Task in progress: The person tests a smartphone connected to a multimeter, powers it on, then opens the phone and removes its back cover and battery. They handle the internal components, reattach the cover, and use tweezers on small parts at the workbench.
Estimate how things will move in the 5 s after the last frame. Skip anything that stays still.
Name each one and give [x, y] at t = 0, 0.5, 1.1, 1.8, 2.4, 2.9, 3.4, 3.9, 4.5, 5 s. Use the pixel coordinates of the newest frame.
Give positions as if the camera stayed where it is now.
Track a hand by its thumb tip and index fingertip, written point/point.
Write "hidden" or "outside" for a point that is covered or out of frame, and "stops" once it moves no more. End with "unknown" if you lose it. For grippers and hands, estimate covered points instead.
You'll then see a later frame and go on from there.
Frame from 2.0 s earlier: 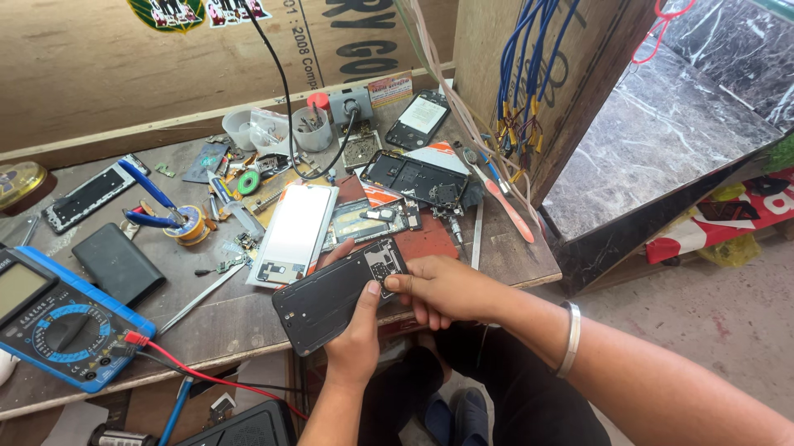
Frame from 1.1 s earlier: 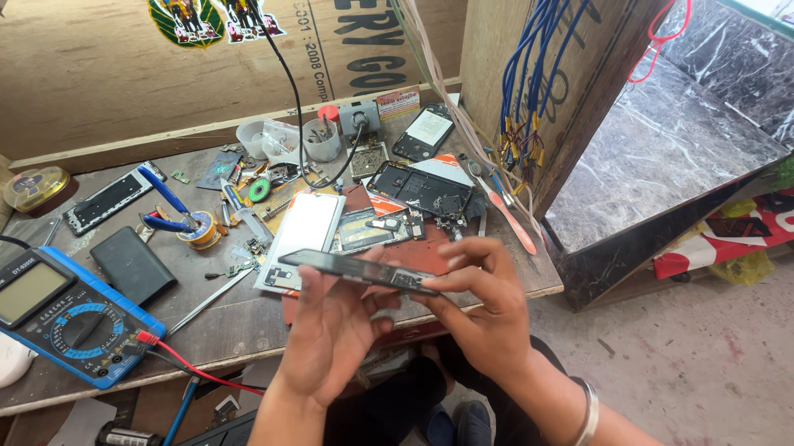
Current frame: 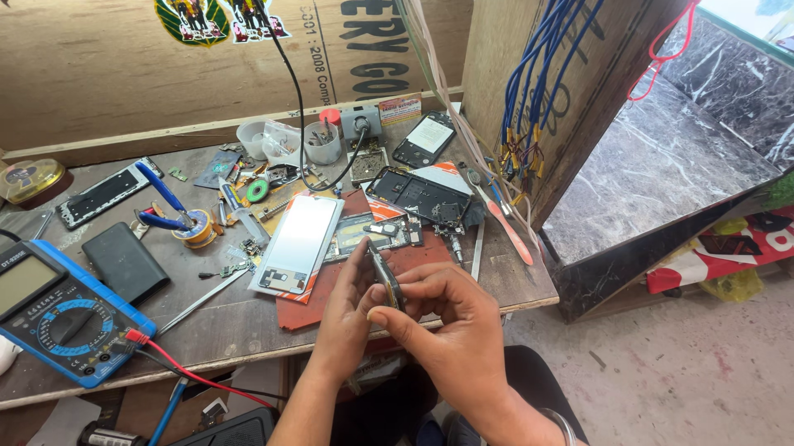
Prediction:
left hand: [383, 283]/[367, 240] [384, 284]/[368, 240] [385, 284]/[367, 241] [383, 285]/[367, 239] [385, 283]/[366, 240] [386, 282]/[367, 240] [385, 286]/[366, 240] [386, 290]/[359, 241] [391, 294]/[353, 242] [395, 297]/[354, 243]
right hand: [381, 317]/[401, 297] [386, 310]/[405, 291] [387, 311]/[407, 292] [384, 308]/[404, 289] [384, 311]/[404, 292] [383, 312]/[403, 293] [386, 312]/[408, 292] [395, 312]/[416, 296] [405, 322]/[425, 309] [416, 324]/[438, 312]

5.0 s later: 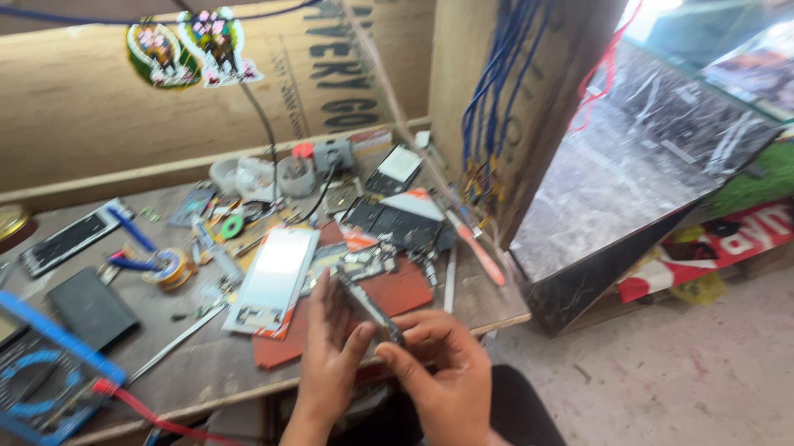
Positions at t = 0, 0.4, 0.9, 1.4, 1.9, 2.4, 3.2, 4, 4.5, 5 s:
black smartphone with exposed internals: [370, 310] [347, 306] [326, 292] [329, 297] [329, 295] [330, 291] [335, 291] [341, 294] [345, 291] [353, 297]
left hand: [369, 324]/[327, 273] [346, 310]/[327, 295] [338, 304]/[308, 274] [348, 307]/[313, 276] [354, 304]/[313, 269] [361, 299]/[322, 257] [365, 301]/[325, 257] [373, 302]/[334, 258] [357, 301]/[336, 260] [357, 301]/[344, 264]
right hand: [390, 351]/[411, 337] [380, 343]/[405, 333] [374, 339]/[378, 330] [374, 340]/[384, 339] [377, 340]/[383, 334] [374, 336]/[397, 335] [381, 339]/[399, 330] [385, 342]/[390, 338] [407, 302]/[409, 296] [405, 309]/[408, 302]

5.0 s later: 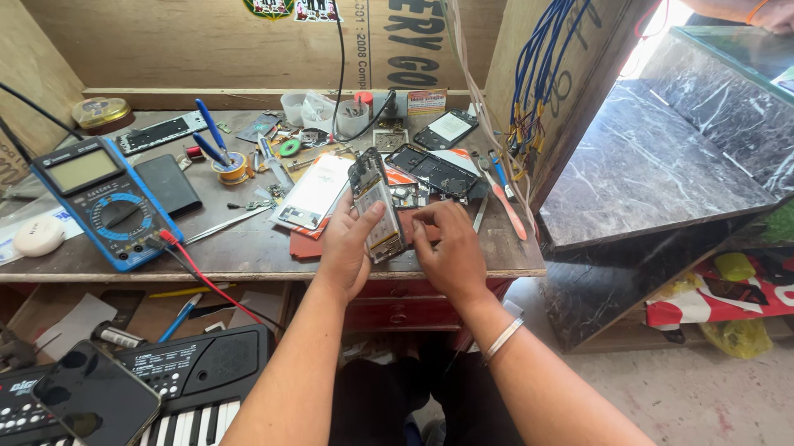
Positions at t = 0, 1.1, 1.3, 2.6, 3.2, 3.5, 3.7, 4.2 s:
black smartphone with exposed internals: [376, 206] [375, 211] [377, 211] [392, 211] [396, 209] [400, 199] stops
left hand: [379, 204]/[374, 179] [386, 214]/[364, 184] [391, 216]/[363, 184] [401, 217]/[369, 184] [389, 220]/[373, 179] [371, 219]/[375, 182] [378, 219]/[383, 188] [381, 218]/[382, 191]
right hand: [418, 224]/[422, 218] [456, 204]/[441, 208] [439, 215]/[434, 209] [434, 219]/[419, 220] [424, 228]/[422, 213] [429, 222]/[427, 207] stops

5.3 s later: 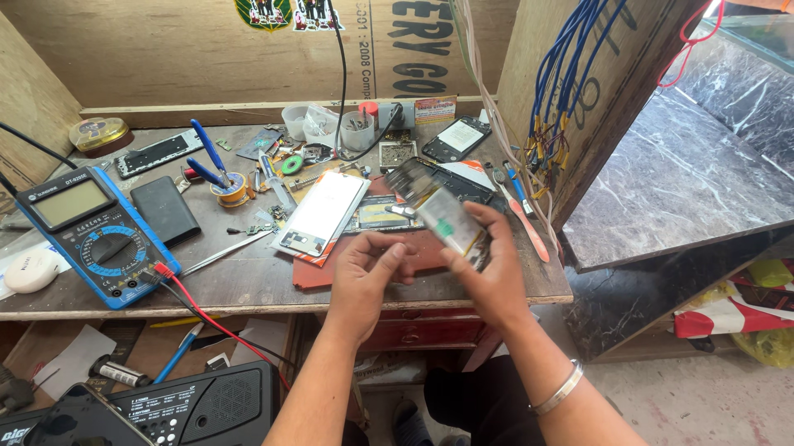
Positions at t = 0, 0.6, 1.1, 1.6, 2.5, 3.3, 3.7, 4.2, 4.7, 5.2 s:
black smartphone with exposed internals: [440, 213] [434, 220] [409, 244] [409, 251] [404, 258] [404, 258] [412, 247] [463, 192] [453, 197] [419, 214]
left hand: [396, 249]/[398, 246] [371, 281]/[381, 275] [430, 429]/[434, 414] [437, 424]/[446, 416] [431, 423]/[439, 412] [442, 427]/[446, 411] unknown
right hand: [446, 254]/[469, 207] [450, 261]/[460, 219] [435, 282]/[439, 233] [432, 283]/[435, 230] [430, 286]/[422, 238] [434, 289]/[423, 233] [437, 285]/[439, 223] [511, 226]/[490, 199] [510, 220]/[466, 204] [520, 219]/[486, 204]

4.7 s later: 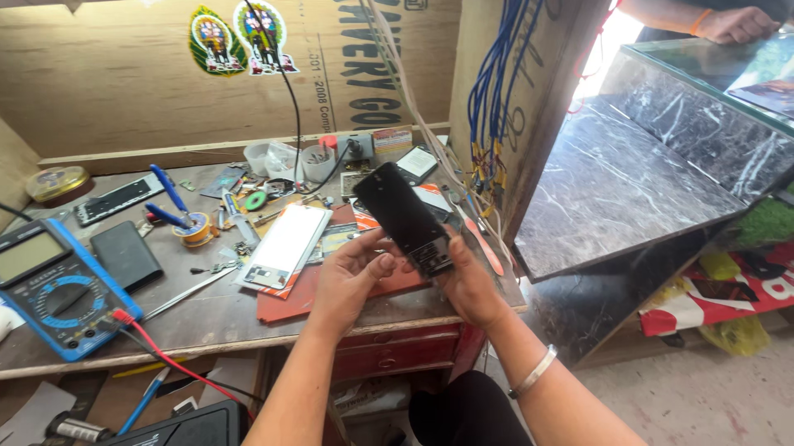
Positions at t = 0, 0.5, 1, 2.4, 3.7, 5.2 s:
black smartphone with exposed internals: [404, 219] [375, 237] [361, 242] [354, 243] stops
silver metal tweezers: [454, 247] [454, 247] [454, 247] [541, 221] [451, 264] [539, 256]
left hand: [391, 260]/[392, 233] [357, 249]/[357, 245] [339, 244]/[346, 238] [331, 242]/[337, 234] [331, 242]/[343, 227] [332, 244]/[342, 228]
right hand: [457, 236]/[418, 224] [466, 235]/[437, 223] [471, 237]/[470, 230] [509, 240]/[513, 230] [422, 268]/[423, 259] [534, 224]/[490, 243]

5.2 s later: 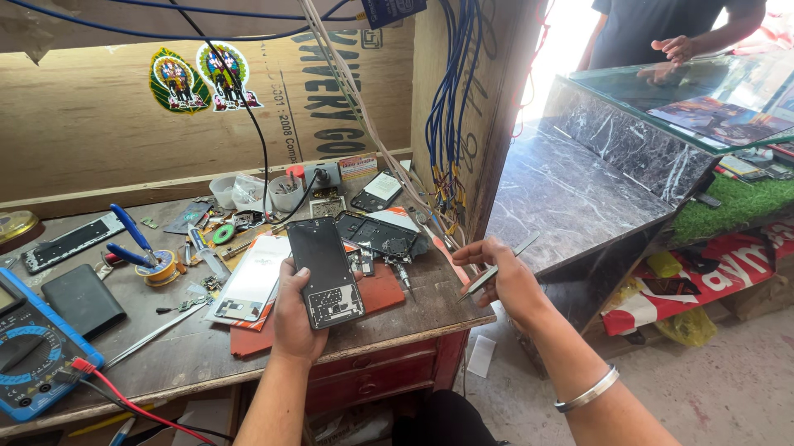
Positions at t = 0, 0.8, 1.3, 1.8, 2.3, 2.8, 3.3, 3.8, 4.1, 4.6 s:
black smartphone with exposed internals: [324, 271] [324, 271] [324, 271] [325, 271] [326, 270] [328, 322] [338, 305] [333, 302] [335, 299] [340, 306]
silver metal tweezers: [501, 266] [486, 278] [527, 270] [554, 329] [466, 296] [465, 288] stops
left hand: [305, 269]/[314, 253] [305, 269]/[314, 249] [305, 269]/[314, 251] [307, 268]/[315, 251] [322, 274]/[318, 254] [317, 324]/[313, 311] [354, 312]/[332, 314] [355, 310]/[331, 311] [356, 316]/[339, 304] [331, 348]/[335, 335]
right hand: [494, 237]/[456, 257] [486, 261]/[461, 273] [508, 253]/[483, 267] [511, 313]/[511, 311] [437, 279]/[441, 270] [435, 275]/[442, 267] [436, 274]/[443, 265] [433, 274]/[441, 265] stops

